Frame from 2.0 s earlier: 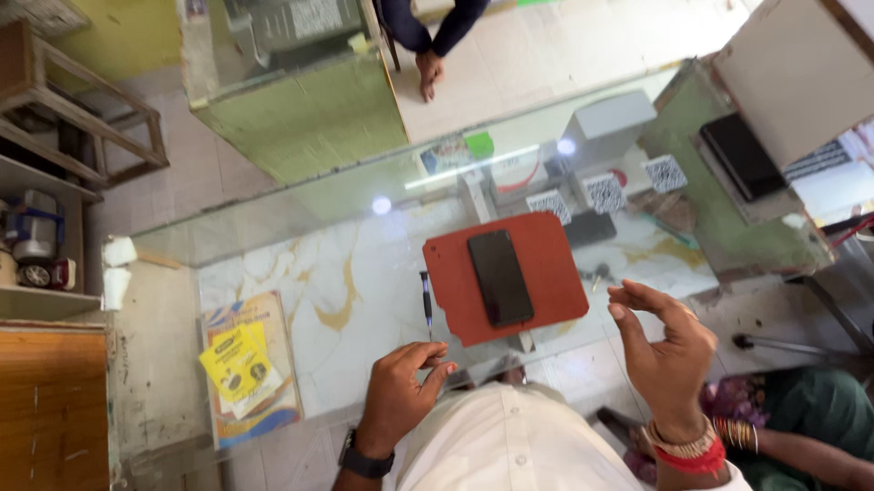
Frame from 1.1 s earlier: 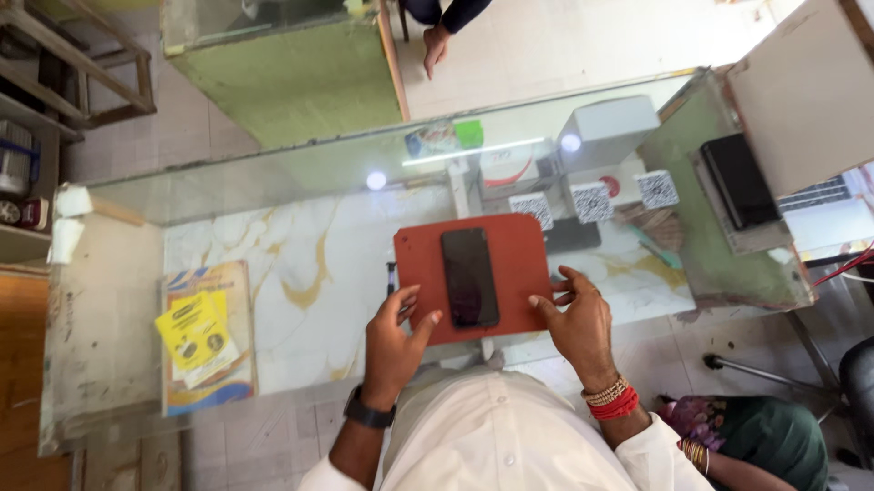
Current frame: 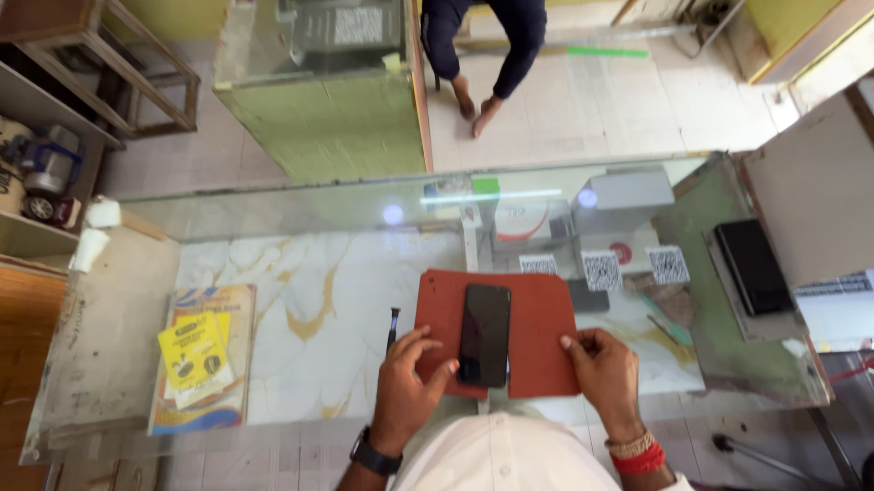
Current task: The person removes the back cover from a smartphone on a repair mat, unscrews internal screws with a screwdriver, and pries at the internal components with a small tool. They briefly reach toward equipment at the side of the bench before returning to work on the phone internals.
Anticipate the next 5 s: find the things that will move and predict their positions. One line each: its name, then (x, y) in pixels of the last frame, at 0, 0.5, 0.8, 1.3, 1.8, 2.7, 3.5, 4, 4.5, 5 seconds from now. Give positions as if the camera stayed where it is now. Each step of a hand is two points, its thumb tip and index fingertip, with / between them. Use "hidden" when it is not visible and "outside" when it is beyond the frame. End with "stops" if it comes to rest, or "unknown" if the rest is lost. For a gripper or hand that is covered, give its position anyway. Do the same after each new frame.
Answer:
black smartphone: (485, 334) (487, 335) (488, 334) (493, 336) (482, 313) (498, 317) (503, 326) (505, 327) (508, 329) (498, 322)
left hand: (453, 364)/(437, 346) (460, 377)/(445, 347) (475, 362)/(461, 330) (483, 345)/(465, 317) (478, 313)/(481, 300) (517, 341)/(464, 273) (525, 357)/(480, 271) (528, 357)/(488, 268) (521, 361)/(498, 262) (508, 348)/(468, 273)
right hand: (563, 336)/(574, 338) (559, 340)/(577, 324) (513, 355)/(522, 325) (500, 342)/(497, 330) (494, 368)/(494, 322) (539, 371)/(522, 331) (540, 350)/(522, 336) (530, 351)/(517, 332) (524, 348)/(513, 322) (525, 378)/(517, 341)

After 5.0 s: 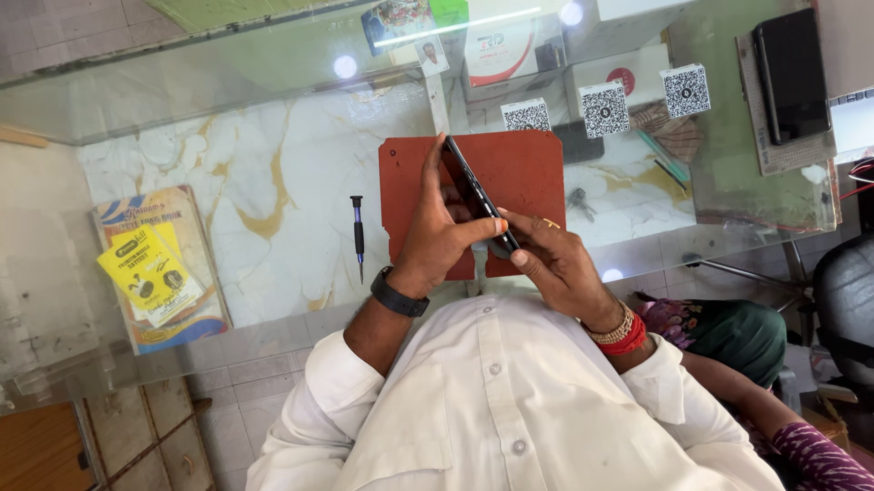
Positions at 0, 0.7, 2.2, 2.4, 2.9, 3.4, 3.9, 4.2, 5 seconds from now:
black smartphone: (481, 195) (471, 203) (480, 203) (474, 201) (461, 194) (425, 181) (414, 192) (416, 197) (419, 203)
black phone back cover: (486, 194) (484, 197) (499, 195) (501, 190) (511, 178) (529, 181) stops
left hand: (494, 222)/(439, 137) (490, 236)/(443, 136) (493, 229)/(450, 139) (487, 226)/(447, 138) (472, 218)/(437, 130) (423, 192)/(404, 128) (382, 189)/(403, 149) (380, 192)/(410, 159) (390, 192)/(414, 165)
right hand: (516, 253)/(504, 213) (547, 218)/(524, 205) (515, 237)/(502, 218) (523, 228)/(512, 213) (549, 205)/(534, 198) (566, 201)/(557, 191) (521, 227)/(522, 217) (488, 245)/(495, 243) (480, 245)/(486, 243)

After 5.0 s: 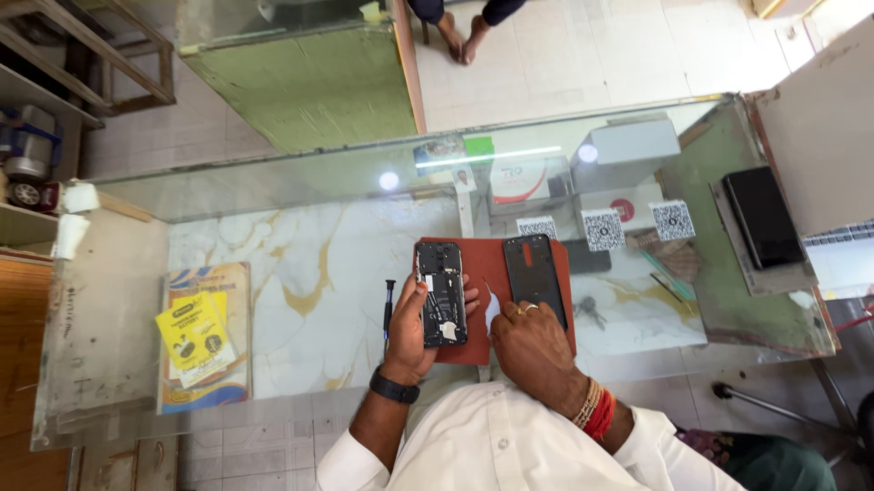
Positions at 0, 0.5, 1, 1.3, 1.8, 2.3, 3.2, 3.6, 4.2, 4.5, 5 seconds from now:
black smartphone: (442, 293) (443, 293) (449, 290) (439, 290) (445, 288) (445, 288) (428, 295) (450, 281) stops
left hand: (419, 280)/(441, 261) (423, 284)/(440, 263) (426, 284)/(440, 262) (429, 288)/(443, 263) (427, 285)/(441, 264) (428, 286)/(441, 264) (433, 309)/(427, 276) (439, 292)/(451, 266) (462, 307)/(465, 271) (467, 308)/(453, 268) (451, 305)/(433, 283)
right hand: (494, 337)/(500, 336) (536, 296)/(539, 293) unknown

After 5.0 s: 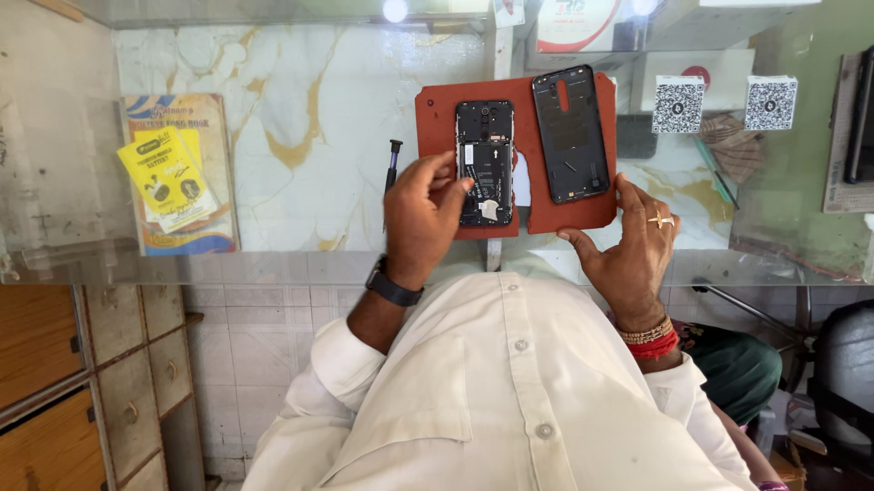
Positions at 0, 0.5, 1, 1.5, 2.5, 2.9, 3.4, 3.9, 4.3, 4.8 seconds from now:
black and blue screwdriver: (391, 175) (388, 174) (512, 193) (635, 199) (578, 145) (539, 135) (514, 144) (507, 135) (521, 126) (519, 135)
left hand: (465, 179)/(447, 149) (408, 180)/(388, 173) (519, 210)/(506, 193) (429, 186)/(412, 143) (457, 181)/(439, 151) (456, 181)/(441, 151) (459, 184)/(444, 152) (458, 182)/(445, 151) (456, 181)/(448, 159) (460, 183)/(452, 163)
right hand: (555, 234)/(622, 177) (558, 231)/(618, 180) (517, 227)/(521, 188) (615, 191)/(626, 181) (573, 163)/(606, 127) (554, 151)/(574, 113) (528, 158)/(543, 133) (539, 141)/(532, 121) (541, 137)/(543, 106) (539, 137)/(545, 104)

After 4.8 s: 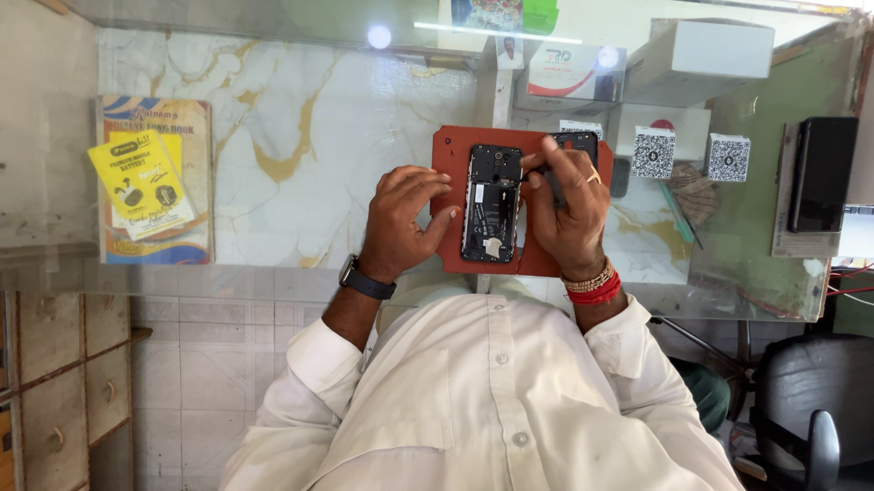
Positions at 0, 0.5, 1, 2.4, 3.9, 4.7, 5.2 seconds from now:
black phone back cover: (575, 143) (575, 143) (575, 143) (575, 143) (546, 187) stops
black and blue screwdriver: (535, 170) (535, 171) (536, 174) (617, 186) (585, 215) (587, 212) (595, 204)
left hand: (452, 209)/(446, 189) (460, 220)/(458, 194) (464, 229)/(462, 194) (459, 225)/(455, 197) (470, 275)/(475, 185) (471, 263)/(470, 185) (471, 263)/(474, 188)
right hand: (531, 172)/(541, 142) (529, 175)/(543, 138) (531, 178)/(547, 139) (622, 181)/(622, 175) (568, 208)/(576, 199) (569, 202)/(578, 193) (573, 197)/(587, 188)

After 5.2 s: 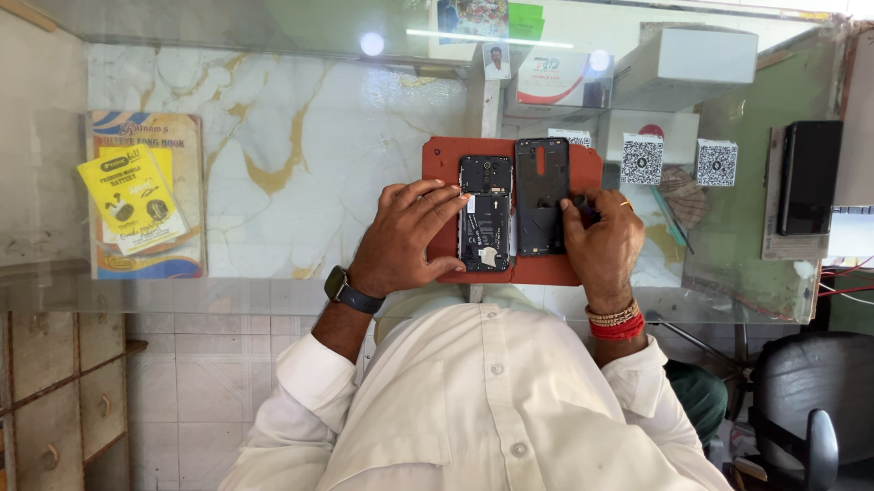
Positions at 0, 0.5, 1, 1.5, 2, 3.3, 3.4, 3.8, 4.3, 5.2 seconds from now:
black phone back cover: (542, 196) (542, 155) stops
black and blue screwdriver: (586, 210) (579, 188) (514, 185) (495, 190) (481, 188) (496, 185) (495, 188) (495, 182) (502, 178) (487, 160)
left hand: (464, 271)/(465, 197) (464, 257)/(454, 196) (460, 249)/(451, 207) (461, 249)/(452, 203) (458, 246)/(452, 202) (461, 247)/(456, 206) (463, 249)/(461, 208) (462, 247)/(452, 206) (459, 240)/(446, 205) (464, 226)/(458, 198)
right hand: (565, 203)/(578, 194) (571, 190)/(574, 179) (502, 187)/(520, 155) (484, 198)/(500, 170) (484, 190)/(477, 168) (498, 187)/(499, 157) (496, 187)/(500, 158) (492, 184)/(492, 148) (500, 179)/(509, 138) (491, 164)/(494, 124)

